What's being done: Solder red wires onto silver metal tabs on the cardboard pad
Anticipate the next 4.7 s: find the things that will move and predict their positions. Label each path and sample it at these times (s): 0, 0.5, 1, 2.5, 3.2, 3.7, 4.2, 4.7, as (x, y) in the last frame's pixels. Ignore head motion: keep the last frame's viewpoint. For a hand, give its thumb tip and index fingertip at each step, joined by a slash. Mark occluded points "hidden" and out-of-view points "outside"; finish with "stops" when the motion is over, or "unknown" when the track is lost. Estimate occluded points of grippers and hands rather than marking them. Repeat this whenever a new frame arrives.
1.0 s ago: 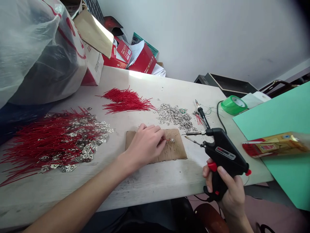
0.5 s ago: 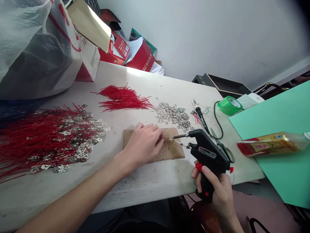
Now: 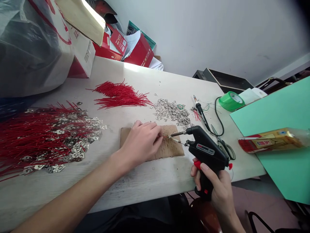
right hand: (202, 162)/(192, 164) (201, 161)/(192, 168) (200, 161)/(193, 176) (201, 162)/(195, 175) (201, 163)/(195, 177) (202, 163)/(194, 176) (201, 163)/(194, 171) (202, 163)/(196, 178)

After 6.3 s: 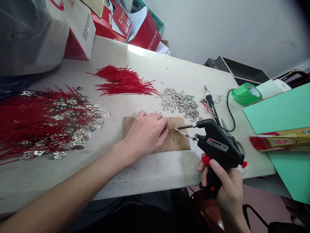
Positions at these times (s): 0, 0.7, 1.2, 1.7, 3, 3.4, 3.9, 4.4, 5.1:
right hand: (211, 159)/(200, 164) (212, 161)/(201, 164) (210, 161)/(202, 176) (212, 160)/(201, 162) (211, 159)/(202, 173) (212, 159)/(201, 158) (211, 159)/(201, 168) (215, 159)/(205, 156) (216, 160)/(203, 162)

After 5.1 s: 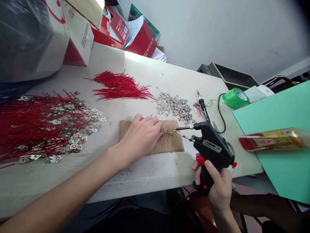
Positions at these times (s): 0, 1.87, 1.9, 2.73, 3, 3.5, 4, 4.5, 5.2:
black and red soldering gun: (211, 150) (223, 148) (224, 147) (224, 148) (221, 147) (222, 146) (225, 146) stops
right hand: (207, 161)/(196, 163) (230, 155)/(209, 152) (232, 155)/(211, 152) (233, 155)/(213, 160) (224, 153)/(208, 153) (226, 151)/(208, 159) (229, 151)/(209, 149) (230, 152)/(211, 148) (232, 151)/(211, 148)

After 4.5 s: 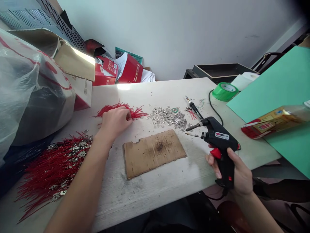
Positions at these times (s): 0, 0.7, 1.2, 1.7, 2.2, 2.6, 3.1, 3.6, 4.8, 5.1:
black and red soldering gun: (221, 142) (222, 141) (228, 128) (210, 120) (206, 120) (208, 120) (207, 121) (204, 122) (202, 125) (201, 126)
short red wire: hidden (165, 137) (185, 140) (188, 142) (188, 144) (187, 141) (186, 141) (185, 143) (183, 146) (183, 146)
left hand: (129, 118)/(128, 120) (157, 141)/(161, 140) (184, 144)/(185, 145) (187, 148)/(186, 148) (188, 149)/(187, 149) (186, 148)/(186, 147) (185, 148)/(185, 147) (185, 147)/(185, 149) (185, 149)/(178, 155) (185, 148)/(179, 155)
right hand: (228, 147)/(210, 148) (228, 146)/(210, 147) (209, 142)/(211, 134) (192, 138)/(197, 129) (190, 138)/(195, 130) (192, 136)/(197, 129) (190, 138)/(195, 130) (189, 141)/(194, 132) (184, 146)/(189, 137) (184, 147)/(189, 137)

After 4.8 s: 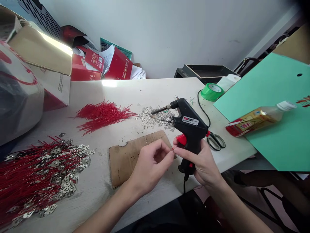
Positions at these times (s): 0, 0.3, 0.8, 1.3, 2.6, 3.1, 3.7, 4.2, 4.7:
short red wire: (172, 150) (172, 150) (173, 150) (172, 150) (174, 150) (174, 151) (175, 151) (155, 144) (155, 144)
left hand: (174, 152)/(168, 159) (175, 152)/(168, 159) (174, 153)/(168, 159) (172, 152)/(169, 160) (173, 152)/(170, 160) (174, 153)/(172, 158) (175, 152)/(173, 157) (152, 146)/(150, 150) (151, 147)/(149, 152)
right hand: (173, 150)/(178, 140) (173, 151)/(179, 140) (173, 151)/(178, 140) (173, 150)/(178, 141) (176, 148)/(181, 139) (176, 145)/(181, 138) (178, 143)/(183, 137) (178, 138)/(181, 133) (177, 138)/(179, 133)

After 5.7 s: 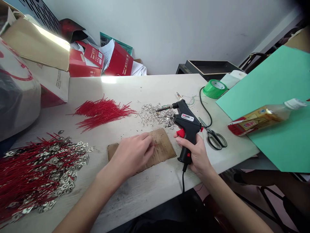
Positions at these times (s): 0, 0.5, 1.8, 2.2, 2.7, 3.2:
black and red soldering gun: (187, 123) (187, 123) (187, 123) (193, 123) (193, 139) (190, 141)
left hand: (151, 144)/(148, 150) (152, 144)/(148, 149) (152, 145)/(148, 150) (154, 142)/(150, 147) (205, 182)/(190, 175) (196, 173)/(191, 182)
right hand: (176, 136)/(180, 132) (176, 136)/(179, 131) (177, 136)/(180, 131) (192, 130)/(186, 134) (194, 145)/(181, 143) (196, 162)/(202, 170)

